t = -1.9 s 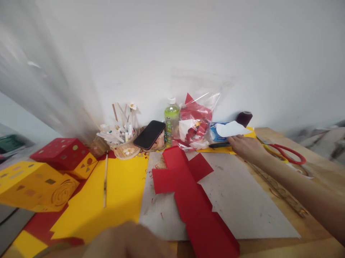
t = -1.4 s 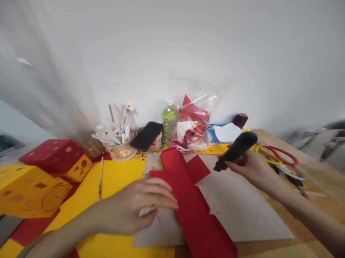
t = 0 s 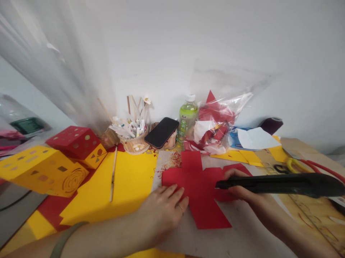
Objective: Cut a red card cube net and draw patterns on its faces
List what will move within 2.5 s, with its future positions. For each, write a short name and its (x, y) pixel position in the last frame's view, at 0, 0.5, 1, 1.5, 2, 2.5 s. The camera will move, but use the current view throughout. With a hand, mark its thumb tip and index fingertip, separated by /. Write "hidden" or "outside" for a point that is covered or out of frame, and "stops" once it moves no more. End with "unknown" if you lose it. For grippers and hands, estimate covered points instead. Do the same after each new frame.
red card cube net: (202, 190) (205, 190) (219, 190) (222, 190) (226, 199) (219, 197)
black utility knife: (280, 185) (285, 186) (256, 175) (254, 164) (250, 172) (247, 179)
left hand: (186, 208)/(187, 197) (195, 211)/(201, 200) (204, 198)/(209, 188) (202, 203)/(200, 195) (204, 206)/(204, 198) (204, 206)/(204, 195)
right hand: (227, 185)/(228, 182) (229, 179)/(230, 180) (206, 170)/(208, 169) (214, 167)/(215, 168) (208, 170)/(211, 170) (203, 179)/(207, 179)

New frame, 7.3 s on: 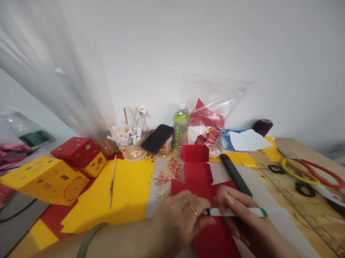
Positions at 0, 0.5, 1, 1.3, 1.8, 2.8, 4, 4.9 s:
red card cube net: (202, 192) (202, 192) (196, 188) (197, 181) (196, 174) (199, 168) (192, 166) (199, 157)
black utility knife: (236, 176) (236, 176) (236, 176) (236, 176) (236, 176) (237, 176) (250, 159) (250, 159)
white marker with green band: (245, 212) (227, 216) (218, 219) (225, 215) (243, 201) (253, 189) hidden (218, 171)
small white marker cap: hidden hidden (151, 171) (157, 174) (167, 179) stops
left hand: (217, 218)/(207, 210) (158, 202)/(155, 215) (153, 173)/(157, 172) (168, 178)/(173, 174) (199, 211)/(201, 202) (201, 213)/(201, 206) (199, 213)/(201, 203) (205, 209)/(202, 200)

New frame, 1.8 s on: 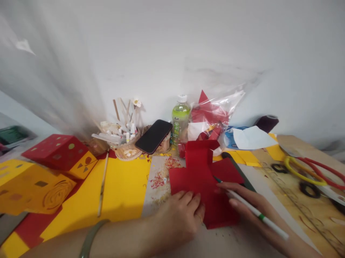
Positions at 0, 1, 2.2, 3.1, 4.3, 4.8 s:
red card cube net: (202, 183) (206, 175) (198, 173) (207, 163) (214, 169) (212, 170)
black utility knife: (238, 169) (242, 178) (254, 158) stops
white marker with green band: (252, 209) (259, 191) hidden (223, 173) (222, 176) (284, 191)
left hand: (200, 217)/(203, 206) (203, 220)/(203, 211) (202, 221)/(203, 209) (209, 218)/(204, 204) stops
right hand: (227, 199)/(219, 187) (241, 184)/(241, 173) unknown

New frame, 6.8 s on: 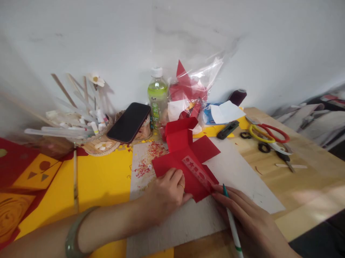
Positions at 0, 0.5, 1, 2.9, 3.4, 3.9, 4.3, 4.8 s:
white marker with green band: (233, 226) (235, 214) (224, 224) hidden hidden hidden (206, 200) (255, 166)
clear stencil ruler: (204, 179) (204, 172) (195, 181) (191, 174) (190, 174) (191, 175) (191, 177) (200, 191)
left hand: (192, 192)/(182, 181) (192, 200)/(207, 197) (189, 202)/(193, 188) (182, 188)/(184, 180) (184, 188)/(187, 179) (187, 190)/(190, 180) (187, 191)/(192, 181) (186, 191)/(192, 182)
right hand: (226, 209)/(212, 197) (228, 188)/(210, 183) (225, 209)/(204, 206) unknown

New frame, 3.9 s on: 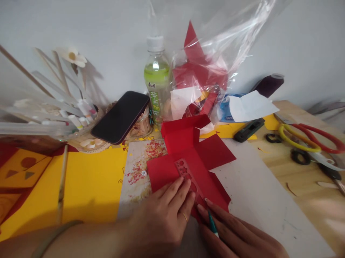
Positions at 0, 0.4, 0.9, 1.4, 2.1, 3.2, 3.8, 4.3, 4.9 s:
white marker with green band: hidden (215, 228) (309, 202) (235, 176) (234, 188) (236, 187) (236, 197) (226, 187) (215, 167)
clear stencil ruler: (196, 192) (196, 193) (206, 216) (206, 215) (205, 213) (203, 212) (203, 213) stops

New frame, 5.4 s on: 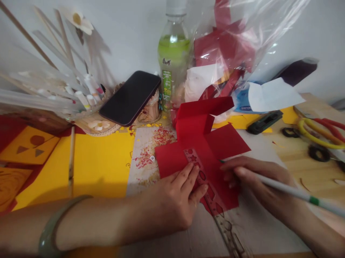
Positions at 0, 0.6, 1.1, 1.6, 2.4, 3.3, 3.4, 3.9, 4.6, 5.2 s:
white marker with green band: (291, 191) (262, 196) (258, 194) (257, 193) (258, 195) (260, 196) (284, 194) (276, 190) (270, 189) (249, 167)
clear stencil ruler: (213, 201) (221, 200) (223, 198) (222, 196) (222, 196) (222, 195) (222, 196) (223, 197) stops
left hand: (197, 197)/(204, 184) (200, 199)/(213, 186) (199, 192)/(214, 181) (195, 192)/(216, 182) stops
right hand: (226, 165)/(222, 171) (219, 182)/(213, 169) (220, 177)/(213, 166) (221, 175)/(214, 165) (223, 173)/(213, 168) (221, 175)/(213, 168) (233, 170)/(221, 160) (222, 172)/(237, 182) (218, 172)/(233, 181) (218, 173)/(233, 178)

